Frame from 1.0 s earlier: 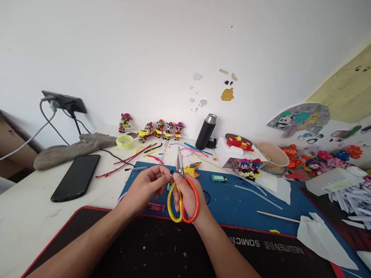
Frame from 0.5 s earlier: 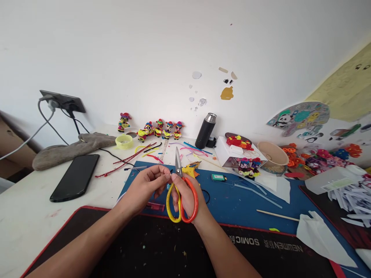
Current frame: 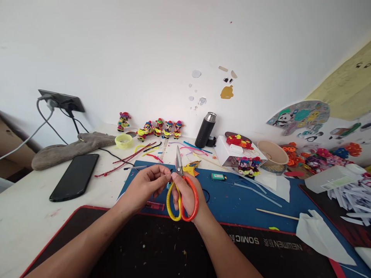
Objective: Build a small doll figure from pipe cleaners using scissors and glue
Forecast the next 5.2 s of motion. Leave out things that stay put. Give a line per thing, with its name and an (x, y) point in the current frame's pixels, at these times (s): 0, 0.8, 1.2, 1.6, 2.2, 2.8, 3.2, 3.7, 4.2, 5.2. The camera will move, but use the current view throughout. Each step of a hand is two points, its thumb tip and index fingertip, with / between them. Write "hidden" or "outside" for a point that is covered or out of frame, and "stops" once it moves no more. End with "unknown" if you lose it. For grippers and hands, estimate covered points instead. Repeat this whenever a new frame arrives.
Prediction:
scissors with red and yellow handles: (181, 187) (181, 187) (181, 187) (167, 199) (137, 235) stops
tiny black pipe cleaner piece: (172, 171) (172, 171) (171, 171) (151, 159) (159, 163) (160, 165) (163, 168) (170, 175) stops
left hand: (174, 175)/(169, 178) (174, 171)/(170, 179) (173, 170)/(168, 178) (154, 158)/(150, 167) (162, 163)/(157, 171) (164, 163)/(159, 171) (168, 168)/(162, 174) (174, 173)/(168, 180) stops
right hand: (172, 171)/(172, 184) (173, 171)/(172, 184) (172, 171)/(171, 184) (155, 188)/(155, 202) (117, 250)/(136, 221) (140, 199)/(140, 203) (165, 179)/(164, 184) (171, 174)/(172, 178) stops

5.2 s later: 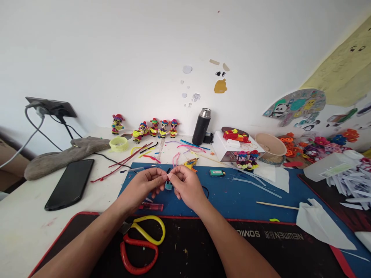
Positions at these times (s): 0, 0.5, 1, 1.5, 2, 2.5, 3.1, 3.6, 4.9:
left hand: (171, 175)/(167, 181) (171, 175)/(166, 181) (169, 173)/(165, 178) (169, 173)/(164, 179) (170, 173)/(165, 181) (170, 172)/(165, 177) (166, 171)/(163, 174) (170, 175)/(167, 176) (169, 174)/(165, 177)

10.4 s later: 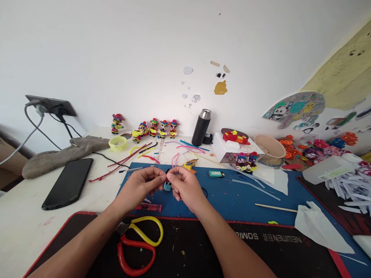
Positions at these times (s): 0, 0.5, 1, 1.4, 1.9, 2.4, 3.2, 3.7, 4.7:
tiny black pipe cleaner piece: (166, 175) (166, 174) (166, 175) (166, 175) (166, 175) (166, 175) (167, 175) (167, 175) (160, 169)
left hand: (170, 176)/(166, 181) (169, 175)/(165, 180) (170, 176)/(165, 181) (169, 175)/(166, 180) (169, 175)/(165, 179) (170, 177)/(165, 181) (169, 177)/(165, 181) (170, 178)/(165, 181) (164, 169)/(160, 173)
right hand: (166, 173)/(169, 177) (167, 172)/(170, 176) (165, 174)/(169, 177) (166, 172)/(169, 177) (165, 173)/(169, 177) (166, 173)/(169, 176) (167, 173)/(169, 177) (167, 173)/(169, 176) (178, 162)/(180, 167)

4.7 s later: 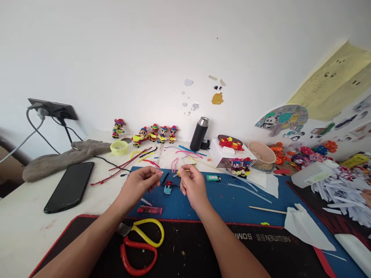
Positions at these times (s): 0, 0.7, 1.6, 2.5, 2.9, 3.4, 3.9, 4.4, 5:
right hand: (179, 166)/(180, 170) (204, 182)/(205, 187) (184, 209)/(186, 214) (179, 218)/(179, 219) (179, 217)/(179, 219) (177, 218)/(177, 219) (175, 212)/(175, 214) (173, 213)/(173, 217) (171, 215)/(172, 219)

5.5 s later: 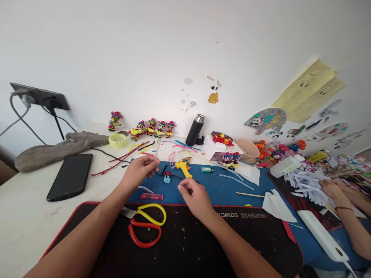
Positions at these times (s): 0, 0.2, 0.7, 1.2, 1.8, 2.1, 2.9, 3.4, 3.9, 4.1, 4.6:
yellow hot glue gun: (183, 167) (183, 167) (182, 167) (185, 163) (186, 157) (184, 162) (184, 165) (183, 168) stops
right hand: (179, 186)/(179, 189) (183, 174)/(185, 173) (180, 172)/(186, 167) (186, 168)/(187, 164) (187, 155)/(181, 160) (185, 160)/(178, 165) (188, 162)/(174, 169) (179, 166)/(175, 174) (179, 167)/(174, 177) stops

